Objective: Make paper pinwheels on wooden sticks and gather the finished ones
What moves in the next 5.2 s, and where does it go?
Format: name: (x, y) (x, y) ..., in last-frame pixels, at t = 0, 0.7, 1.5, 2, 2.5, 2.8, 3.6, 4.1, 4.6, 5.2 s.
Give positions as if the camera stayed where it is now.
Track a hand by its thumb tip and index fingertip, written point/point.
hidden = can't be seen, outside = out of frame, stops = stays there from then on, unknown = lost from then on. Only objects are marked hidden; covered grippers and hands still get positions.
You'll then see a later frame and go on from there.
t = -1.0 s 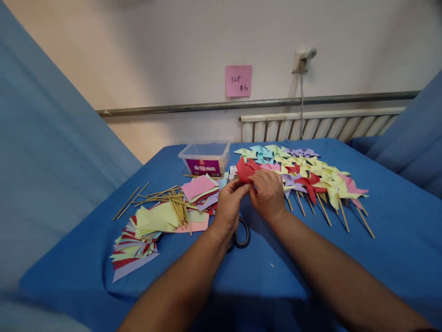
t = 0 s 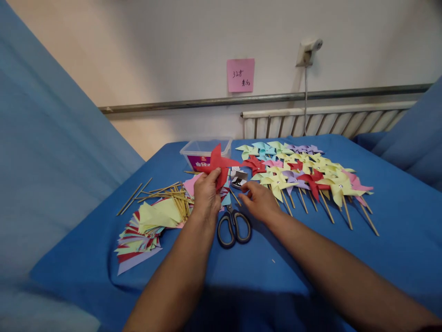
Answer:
red paper pinwheel head: (218, 167) (216, 168) (231, 168) (232, 169) (226, 169) (235, 173) (244, 171) stops
wooden stick: (235, 197) (240, 197) (233, 204) (237, 205) (242, 206) (246, 199) (249, 195) stops
left hand: (222, 169)/(218, 171) (219, 169)/(214, 172) (233, 171)/(225, 172) (234, 172)/(227, 172) (231, 172)/(224, 173) (238, 177)/(233, 176) (245, 178)/(240, 179) (246, 178)/(241, 179) stops
right hand: (241, 195)/(240, 191) (250, 209)/(245, 206) (236, 218)/(234, 210) (236, 200)/(236, 207) (235, 197)/(240, 200) (243, 187)/(243, 193) (248, 183)/(245, 189) stops

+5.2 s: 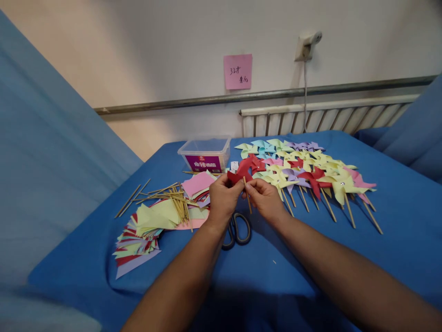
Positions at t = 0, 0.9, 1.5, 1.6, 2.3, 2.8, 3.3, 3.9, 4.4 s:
right hand: (244, 184)/(246, 191) (245, 183)/(247, 189) (245, 184)/(247, 191) (245, 184)/(247, 191) (246, 182)/(247, 190) (245, 182)/(248, 191) (245, 181)/(248, 190) (249, 180)/(256, 176) (245, 180)/(247, 177)

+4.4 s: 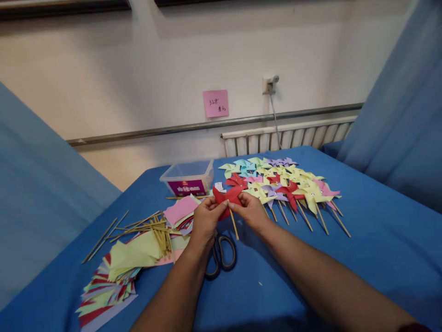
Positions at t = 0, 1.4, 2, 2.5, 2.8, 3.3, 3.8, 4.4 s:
red paper pinwheel head: (227, 199) (226, 197) (217, 195) (221, 191) (226, 188) (215, 197) (218, 199) (225, 203)
wooden stick: (233, 222) (230, 218) (224, 212) (226, 207) (230, 211) (225, 219) (229, 221) (232, 225)
left hand: (231, 201)/(225, 200) (228, 200)/(221, 198) (219, 196)/(211, 196) (215, 195)/(214, 194) (208, 193)/(211, 193) (217, 197)/(216, 194) (220, 198)/(219, 195) (227, 203)/(226, 198)
right hand: (228, 205)/(230, 200) (228, 204)/(233, 201) (220, 214)/(229, 216) (224, 209)/(230, 214) (229, 207)/(229, 212) (224, 216)/(226, 222) (224, 214)/(227, 206) (234, 202)/(235, 202)

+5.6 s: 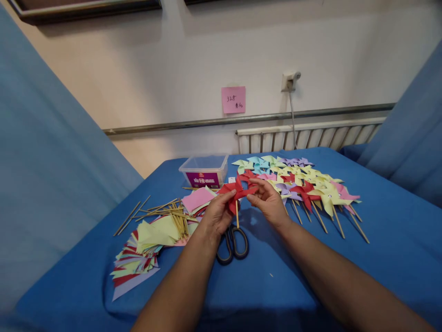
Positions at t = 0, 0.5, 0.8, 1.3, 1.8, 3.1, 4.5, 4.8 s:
red paper pinwheel head: (237, 194) (237, 193) (239, 194) (247, 196) (248, 200) (236, 193) (236, 184) (236, 184)
wooden stick: (237, 213) (237, 213) (236, 215) (242, 220) (243, 222) (237, 212) (243, 208) (242, 208)
left hand: (238, 192)/(237, 190) (239, 192)/(238, 191) (241, 193)/(239, 192) (249, 198)/(249, 194) (251, 200)/(251, 195) (241, 191)/(239, 190) (234, 186)/(236, 191) (232, 184)/(236, 192)
right hand: (247, 197)/(249, 184) (247, 195)/(250, 195) (253, 188)/(252, 189) (253, 193)/(254, 194) (256, 190)/(252, 195) (247, 192)/(250, 194) (241, 203)/(242, 211) (239, 204)/(241, 211)

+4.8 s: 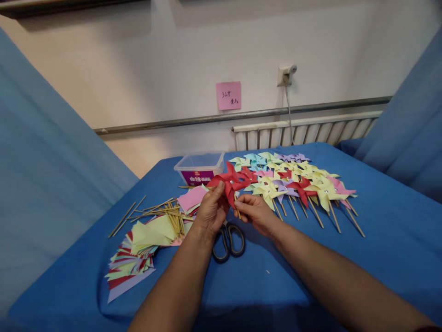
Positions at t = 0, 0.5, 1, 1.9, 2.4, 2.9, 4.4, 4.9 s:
red paper pinwheel head: (230, 183) (234, 187) (237, 192) (237, 192) (235, 191) (239, 192) (284, 197) (284, 196)
wooden stick: (237, 207) (240, 205) (242, 211) (242, 212) (242, 209) (243, 209) (291, 211) (291, 212)
left hand: (226, 182)/(231, 190) (237, 187)/(235, 189) (240, 191)/(238, 191) (241, 191)/(238, 190) (240, 189)/(237, 187) (244, 192)/(240, 191) (250, 201)/(248, 199) (249, 202)/(246, 199)
right hand: (234, 203)/(236, 209) (234, 206)/(241, 210) (238, 211)/(245, 215) (236, 213)/(243, 215) (237, 210)/(243, 211) (238, 212)/(244, 214) (292, 214)/(293, 221) (291, 216)/(294, 222)

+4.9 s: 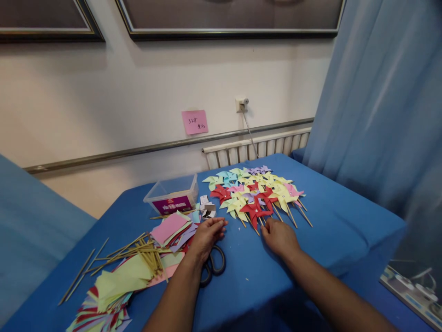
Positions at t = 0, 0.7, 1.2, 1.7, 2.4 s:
left hand: (226, 222)/(224, 220) (224, 224)/(223, 220) (228, 226)/(226, 223) (215, 180)/(203, 170) (201, 179)/(174, 161)
right hand: (264, 226)/(267, 231) (269, 221)/(272, 231) (281, 218)/(285, 229) (264, 172)/(278, 152) (255, 168)/(263, 146)

